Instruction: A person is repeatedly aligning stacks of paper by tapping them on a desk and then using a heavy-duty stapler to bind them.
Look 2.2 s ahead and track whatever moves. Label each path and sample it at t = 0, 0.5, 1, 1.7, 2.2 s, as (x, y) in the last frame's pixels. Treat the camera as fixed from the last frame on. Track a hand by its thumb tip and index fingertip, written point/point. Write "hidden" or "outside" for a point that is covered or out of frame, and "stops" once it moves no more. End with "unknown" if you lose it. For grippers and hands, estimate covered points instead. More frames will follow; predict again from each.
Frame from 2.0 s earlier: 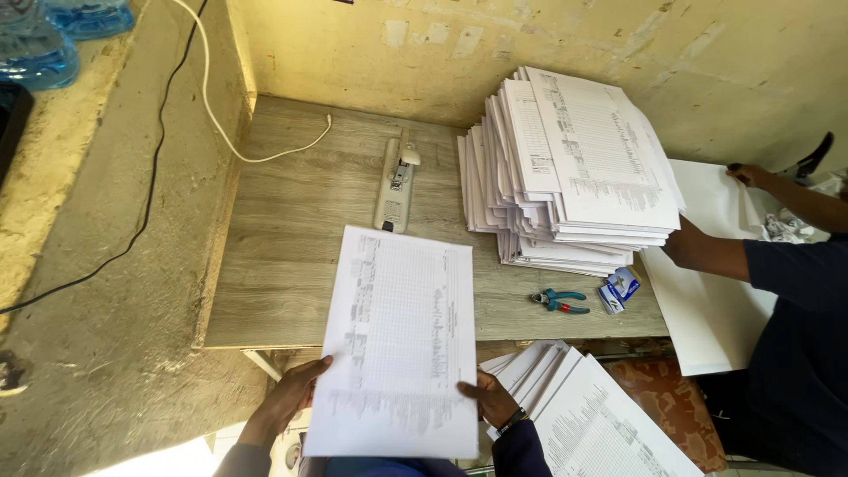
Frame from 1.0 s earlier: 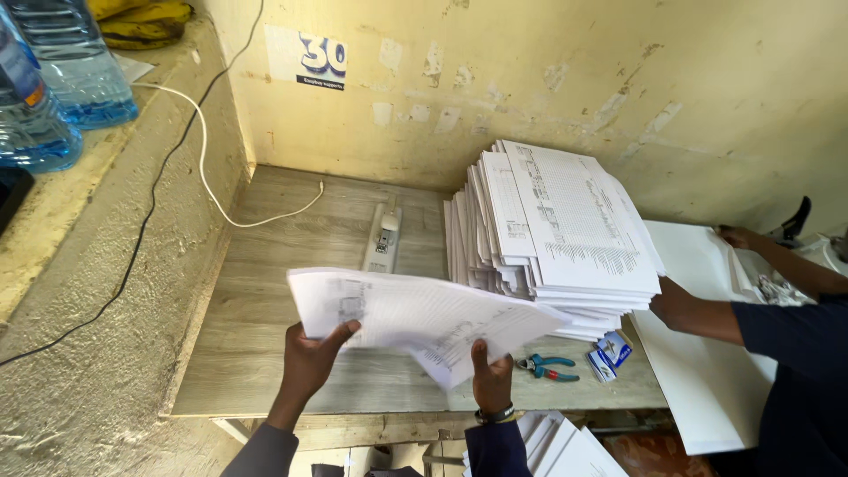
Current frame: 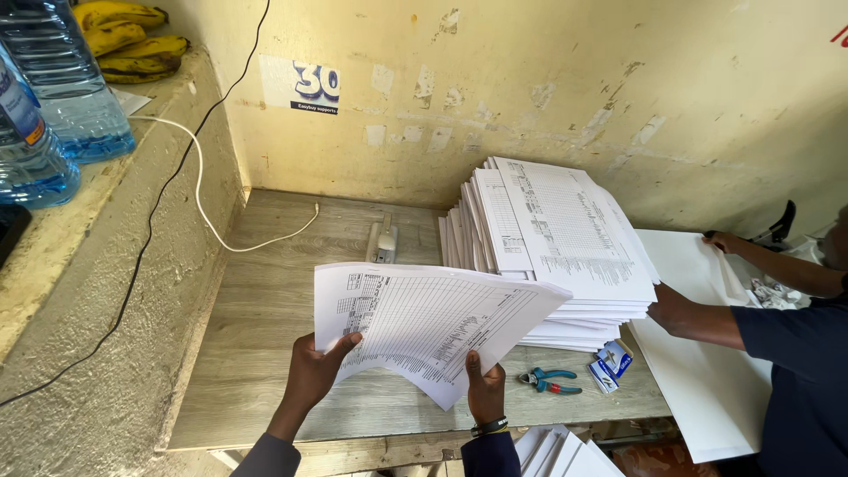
stapled set of printed forms: (427, 322) (439, 329) (467, 372) (472, 374) (434, 359)
left hand: (358, 334)/(354, 348) (358, 337)/(332, 367) (365, 361)/(377, 356) (370, 373)/(366, 375) (368, 354)/(363, 375)
right hand: (472, 353)/(464, 348) (499, 372)/(493, 369) (510, 380)/(518, 368) (519, 399)/(534, 390) (508, 399)/(500, 380)

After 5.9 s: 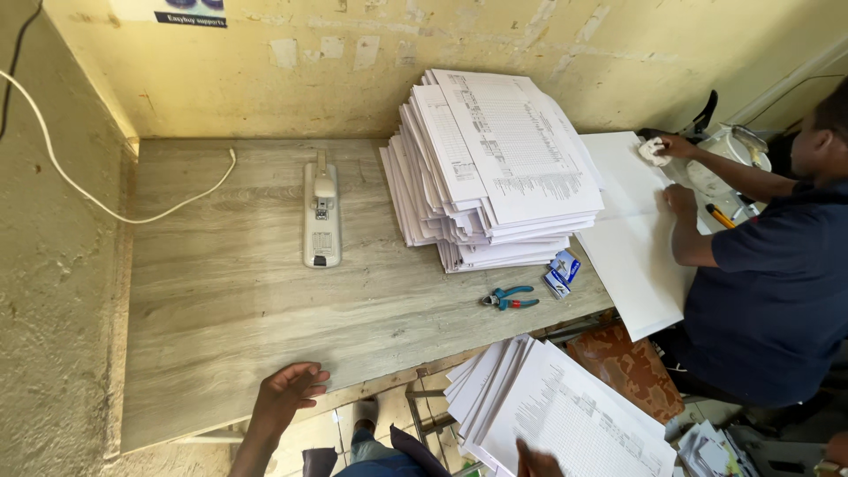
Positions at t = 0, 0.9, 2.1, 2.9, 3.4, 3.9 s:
sheaf of printed forms: (514, 143) (514, 143) (510, 143) (490, 161) (496, 161) (504, 166)
left hand: (315, 367)/(321, 368) (302, 359)/(309, 355) stops
right hand: (517, 447)/(510, 452) (489, 221)/(507, 188) (513, 206)/(504, 199) (514, 235)/(505, 228) (621, 232)/(624, 195) (461, 202)/(447, 177)

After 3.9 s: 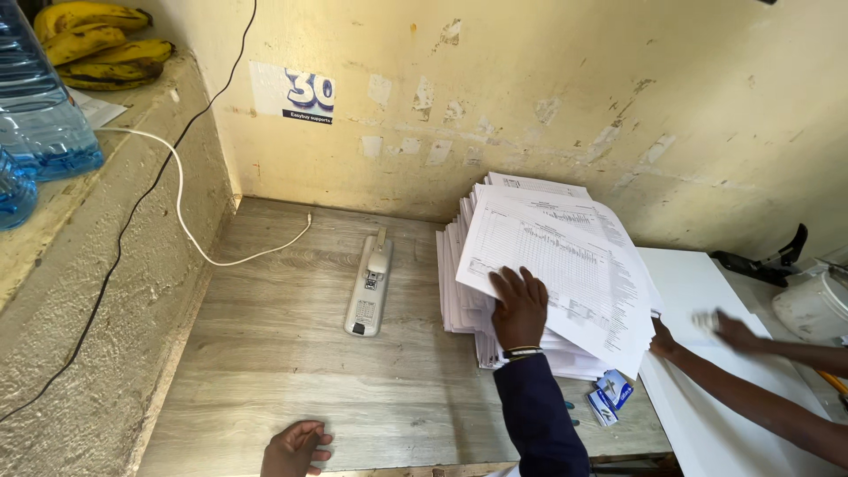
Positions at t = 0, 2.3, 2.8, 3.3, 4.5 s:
sheaf of printed forms: (556, 272) (578, 246) (520, 285) (383, 410) (388, 432)
right hand: (506, 300)/(495, 274) (550, 257)/(557, 254) (496, 366)/(485, 359) outside (526, 459)/(518, 460)

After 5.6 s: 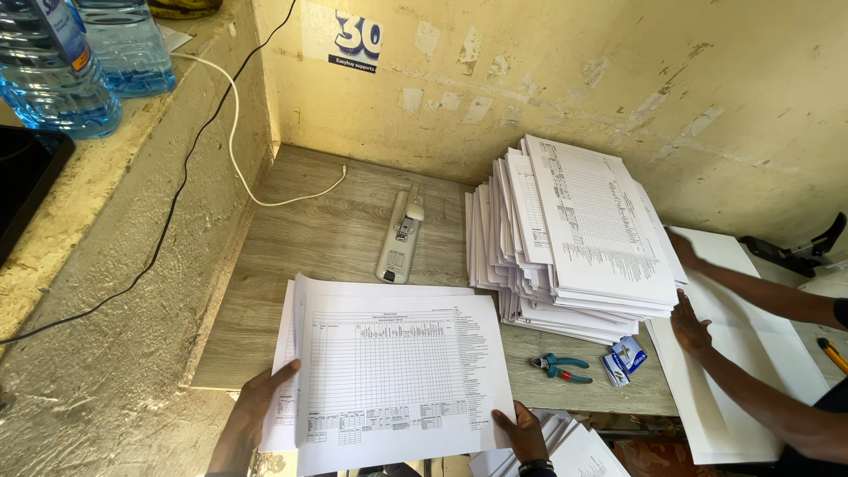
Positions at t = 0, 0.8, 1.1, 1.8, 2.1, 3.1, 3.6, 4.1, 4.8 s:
sheaf of printed forms: (395, 375) (378, 373) (371, 385) (407, 329) (408, 326) (419, 320) (407, 305) (400, 311) (419, 316)
left hand: (300, 361)/(295, 362) (301, 376)/(296, 354) (294, 355)/(288, 349) (314, 332)/(296, 317) (313, 330)/(294, 312) (321, 318)/(313, 306) (323, 294)/(307, 307) (318, 316)/(308, 311) (408, 293)/(405, 277)
right hand: (494, 410)/(494, 399) (475, 408)/(486, 388) (471, 386)/(460, 376) (505, 362)/(508, 347) (509, 357)/(513, 344) (509, 338)/(506, 336) (509, 325)/(504, 326) (499, 336)/(500, 344) (498, 335)/(495, 332)

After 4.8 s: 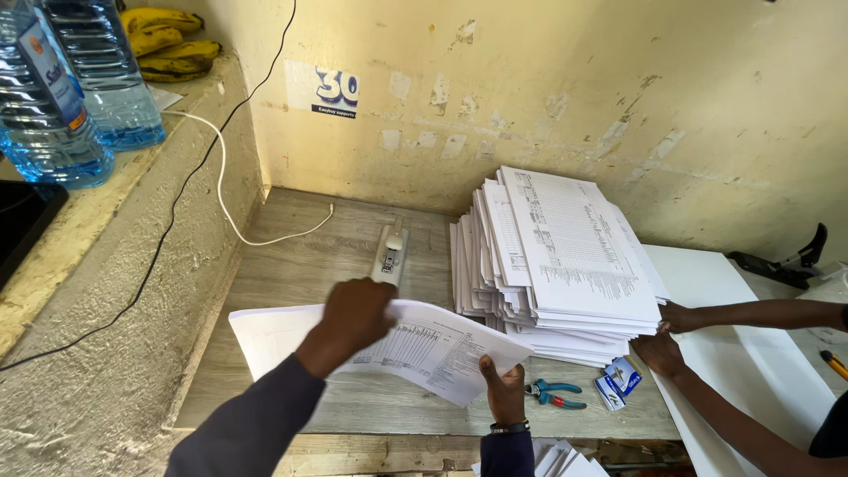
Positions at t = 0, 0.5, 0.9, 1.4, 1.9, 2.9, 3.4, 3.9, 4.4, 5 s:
sheaf of printed forms: (404, 342) (393, 313) (384, 306) (405, 308) (415, 316) stops
left hand: (391, 319)/(388, 304) (377, 290)/(364, 294) (330, 304)/(322, 304) (346, 320)/(340, 319) (351, 315)/(339, 311) (345, 325)/(341, 332) (348, 330)/(338, 321) (339, 325)/(344, 328) (348, 329)/(345, 331) (352, 324)/(347, 325)
right hand: (484, 358)/(483, 355) (509, 376)/(504, 343) (454, 338)/(446, 345) (459, 337)/(459, 326) (467, 342)/(467, 333) (448, 345)/(441, 350) (451, 347)/(445, 344) (454, 345)/(449, 343) (450, 353)/(447, 351) (450, 348)/(446, 349)

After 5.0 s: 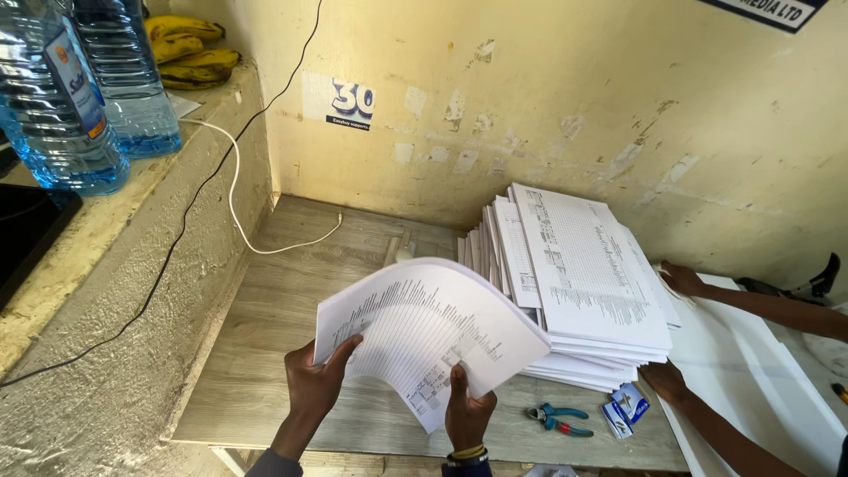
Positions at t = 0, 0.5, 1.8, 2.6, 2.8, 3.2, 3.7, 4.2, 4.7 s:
sheaf of printed forms: (421, 331) (426, 331) (433, 336) (401, 333) (399, 325) (394, 357) (392, 332) (378, 356) (406, 326)
left hand: (358, 342)/(353, 343) (362, 344)/(353, 341) (359, 348)/(354, 358) (353, 347)/(347, 358) (309, 351)/(247, 328) (284, 354)/(277, 333) (294, 333)/(286, 323) (295, 356)/(286, 348) (313, 327)/(305, 330)
right hand: (456, 370)/(451, 370) (450, 369)/(452, 367) (460, 365)/(459, 371) (401, 285)/(420, 275) (435, 285)/(440, 282) (527, 320)/(538, 336) (502, 367)/(497, 353) (481, 380)/(477, 377) (512, 364)/(506, 355)

